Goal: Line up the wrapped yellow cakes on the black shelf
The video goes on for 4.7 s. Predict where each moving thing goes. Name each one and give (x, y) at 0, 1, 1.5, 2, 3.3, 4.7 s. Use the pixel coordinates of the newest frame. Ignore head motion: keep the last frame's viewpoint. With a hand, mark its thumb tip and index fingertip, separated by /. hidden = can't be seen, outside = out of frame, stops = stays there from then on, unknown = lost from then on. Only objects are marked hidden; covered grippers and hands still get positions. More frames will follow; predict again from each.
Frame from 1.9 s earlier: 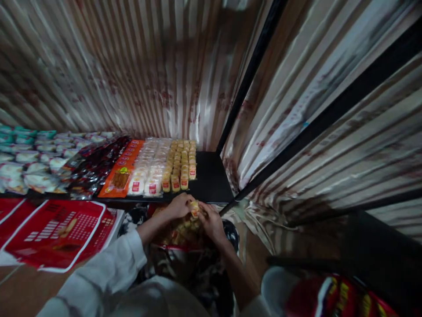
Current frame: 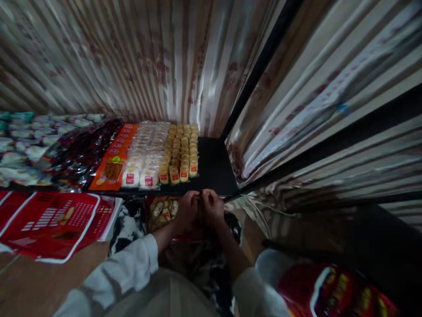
wrapped yellow cake: hidden hidden (192, 205) (198, 184) (195, 170) (195, 173)
right hand: (205, 192)/(201, 192) (189, 210)/(187, 205) (194, 213)/(195, 207) (202, 189)/(203, 180) (196, 176)/(199, 168) (192, 204)/(190, 203)

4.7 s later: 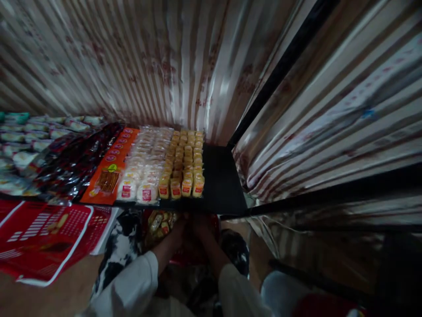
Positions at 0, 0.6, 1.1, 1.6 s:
wrapped yellow cake: hidden hidden (219, 175) (217, 143)
right hand: (194, 219)/(191, 217) (193, 230)/(188, 221) (220, 180)/(220, 172) (219, 148)/(218, 143)

